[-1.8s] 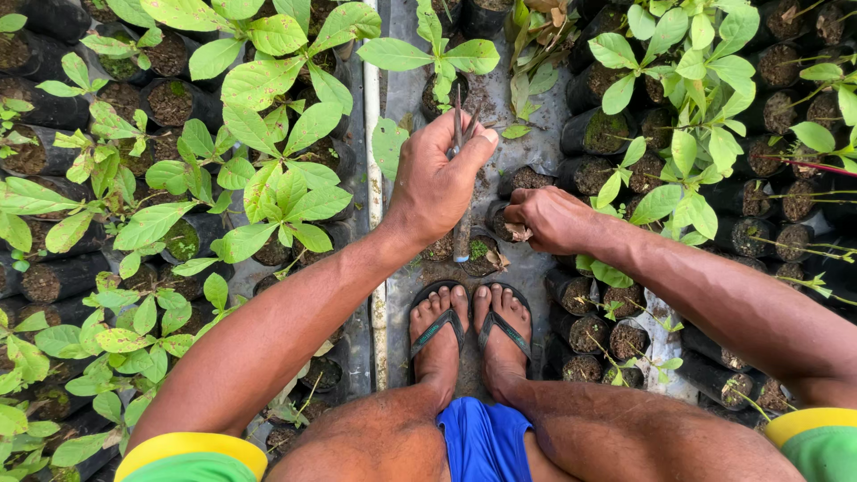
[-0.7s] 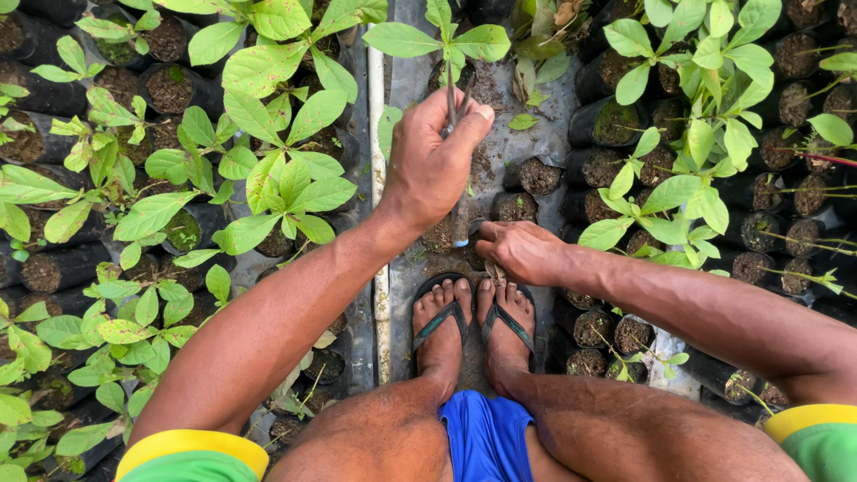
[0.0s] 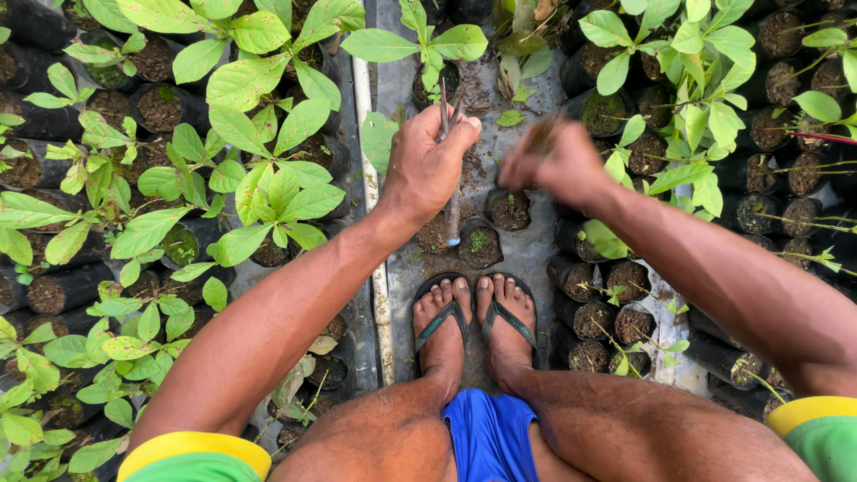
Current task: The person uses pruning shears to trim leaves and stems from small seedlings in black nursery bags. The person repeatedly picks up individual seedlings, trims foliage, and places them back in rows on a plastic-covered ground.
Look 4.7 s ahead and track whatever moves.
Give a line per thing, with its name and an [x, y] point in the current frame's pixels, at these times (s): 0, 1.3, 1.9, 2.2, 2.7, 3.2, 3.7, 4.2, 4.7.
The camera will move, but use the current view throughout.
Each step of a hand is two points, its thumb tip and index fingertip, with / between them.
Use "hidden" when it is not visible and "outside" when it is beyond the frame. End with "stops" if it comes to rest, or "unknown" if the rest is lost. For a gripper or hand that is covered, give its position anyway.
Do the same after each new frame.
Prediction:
metal pruning shears with blue tip: [449, 161] [367, 108] [374, 104] stops
left hand: [471, 121]/[463, 143] [368, 59]/[371, 66] [371, 57]/[377, 63] [375, 49]/[380, 56] [373, 54]/[382, 60] [374, 49]/[386, 59] [370, 48]/[380, 58] stops
right hand: [509, 170]/[513, 158] [541, 85]/[540, 79] [478, 72]/[484, 61] [447, 109]/[426, 84] [480, 71]/[472, 66] outside outside outside outside

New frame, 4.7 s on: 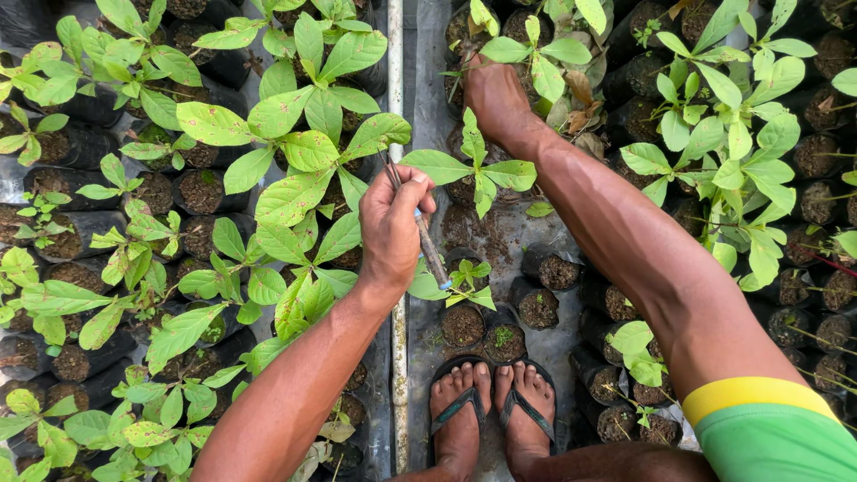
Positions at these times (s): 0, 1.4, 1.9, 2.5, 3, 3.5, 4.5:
metal pruning shears with blue tip: [416, 218] [502, 331] [456, 311] [533, 338] [598, 316] [597, 309] [608, 312]
black soil bag with small green weeds: [503, 340] [503, 340] [503, 340] [508, 336] [512, 332] [513, 332] [511, 357]
black soil bag with tiny sprout: [537, 308] [537, 308] [550, 336] [553, 342] [553, 342] [550, 338] [569, 350]
black nursery bag of dark soil: [557, 272] [540, 270] [554, 292] [544, 292] [538, 293] [540, 291] [561, 287]
left hand: [419, 178]/[425, 187] [526, 339]/[513, 336] [472, 317]/[462, 304] [552, 332]/[540, 321] [505, 344]/[500, 340] [499, 333]/[494, 333] [474, 361]/[470, 367]
right hand: [480, 76]/[472, 77] [556, 291]/[563, 276] [559, 314]/[553, 307] [554, 364]/[521, 314] [569, 307]/[564, 289] [571, 325]/[544, 293] [591, 327]/[577, 305]

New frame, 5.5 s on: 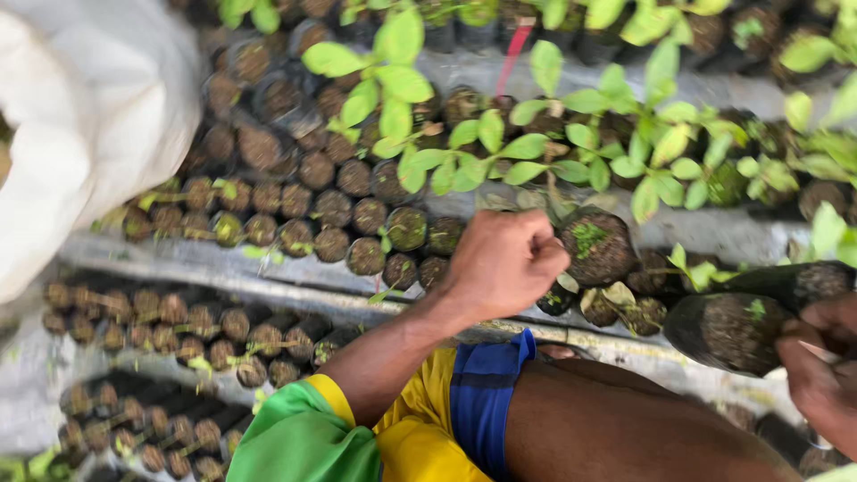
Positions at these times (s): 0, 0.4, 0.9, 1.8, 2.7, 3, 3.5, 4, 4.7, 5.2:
metal pruning shears with blue tip: [823, 355] [600, 209] [558, 211] [604, 222] [571, 212] [558, 207] [571, 212] [568, 216] [512, 215] [639, 202]
black nursery bag of brown soil: hidden hidden [305, 170] [333, 91] hidden hidden [285, 95] [281, 95] [264, 104] [264, 104]
black soil bag with small green weeds: [595, 248] [311, 181] [291, 126] [330, 62] [318, 100] stops
black soil bag with tiny sprout: [737, 332] [525, 213] [488, 208] [538, 226] [506, 224] [496, 228] [511, 231] [511, 232] [475, 234] [338, 175]
black nursery bag of dark soil: [813, 285] [572, 146] [528, 144] [580, 172] [542, 159] [526, 163] [545, 170] [541, 174] [480, 166] [304, 174]
left hand: [554, 249]/[543, 258] [311, 194]/[312, 207] [284, 128]/[279, 143] [320, 41]/[320, 54] [324, 85]/[302, 73] [305, 89]/[309, 75] [356, 114]/[333, 93] [327, 100]/[317, 101] [464, 209]/[460, 200] [323, 187]/[322, 194]
right hand: [776, 337]/[789, 340] [569, 191]/[582, 175] [525, 189]/[534, 176] [576, 212]/[586, 204] [540, 206]/[547, 192] [531, 212]/[538, 199] [546, 215]/[551, 199] [545, 218]/[552, 205] [494, 205]/[490, 197] [582, 186]/[591, 172]

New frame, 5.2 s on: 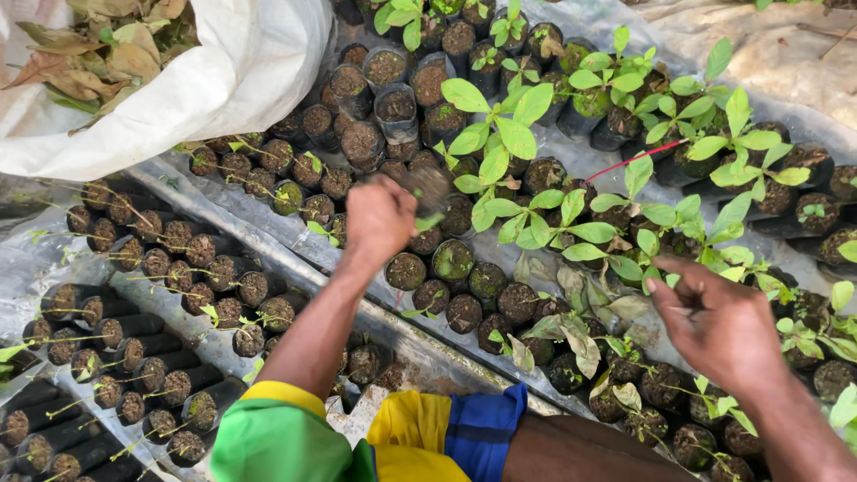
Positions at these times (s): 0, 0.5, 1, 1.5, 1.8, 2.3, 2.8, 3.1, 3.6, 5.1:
metal pruning shears with blue tip: [699, 319] outside outside outside outside outside outside outside outside outside
left hand: [408, 196]/[403, 201] [396, 142]/[394, 143] unknown
right hand: [650, 285]/[660, 276] [848, 430]/outside outside outside outside outside outside outside outside outside

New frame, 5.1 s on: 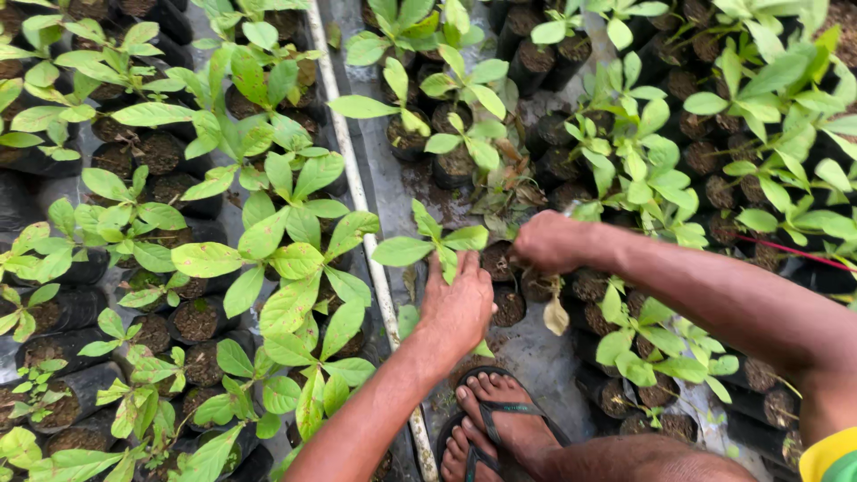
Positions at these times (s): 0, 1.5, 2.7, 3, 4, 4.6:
metal pruning shears with blue tip: [549, 241] [531, 64] [621, 405] [582, 400] [597, 309] [569, 303]
black nursery bag of crumbly soil: hidden hidden [536, 361] [531, 380] [533, 369] [545, 340]
wilted seedling with dry tan leaf: [554, 313] [558, 312] [558, 312] [558, 312] [552, 300] [524, 310]
left hand: [490, 309]/[476, 274] [481, 340]/[471, 307] [573, 397]/[531, 327] [552, 413]/[532, 348] [558, 392]/[538, 359] [563, 361]/[532, 289]
right hand: [528, 254]/[520, 254] [497, 23]/[494, 29] [577, 391]/[568, 384] [550, 393]/[539, 378] [558, 287]/[544, 268] [537, 297]/[541, 280]

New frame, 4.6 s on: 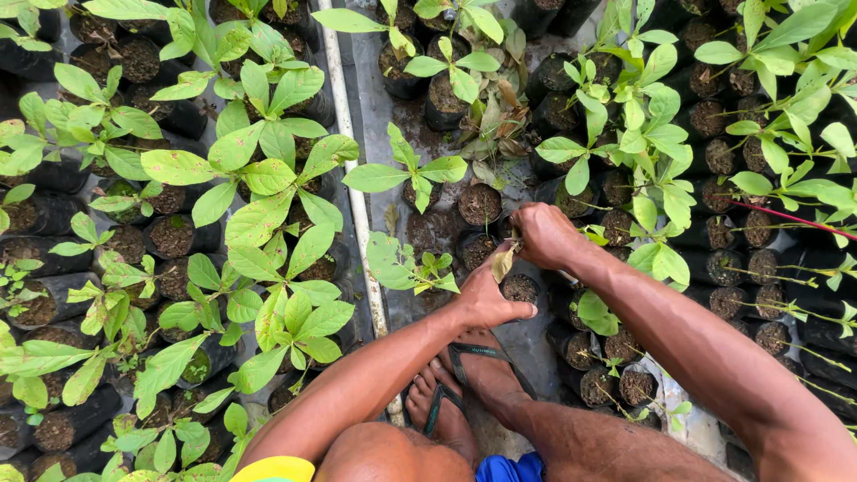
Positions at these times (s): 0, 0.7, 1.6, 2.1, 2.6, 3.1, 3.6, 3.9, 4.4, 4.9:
metal pruning shears with blue tip: [549, 257] [548, 261] [547, 267] [566, 253] [583, 239] [606, 201] [587, 192] [573, 204] [548, 224] [532, 221]
black nursery bag of crumbly soil: [518, 289] [520, 290] [518, 289] [516, 288] [526, 286] [523, 298] [499, 312] [495, 303] [488, 300] [487, 292]
wilted seedling with dry tan leaf: [503, 262] [500, 258] [496, 257] [509, 231] [527, 197] [492, 85] hidden hidden hidden hidden
left hand: [533, 309]/[513, 239] [530, 310]/[509, 236] [527, 308]/[509, 238] [524, 305]/[511, 239] [532, 303]/[520, 238] [528, 317]/[534, 262] [514, 350]/[509, 306] [510, 347]/[501, 285] [503, 339]/[493, 285] [505, 330]/[492, 278]
right hand: [518, 248]/[524, 232] [519, 251]/[524, 236] [521, 250]/[524, 237] [544, 235]/[536, 220] [546, 210]/[555, 198] [544, 202]/[534, 193] [536, 210]/[548, 215] [545, 203]/[548, 207] [508, 188]/[498, 181] [506, 184]/[504, 179]

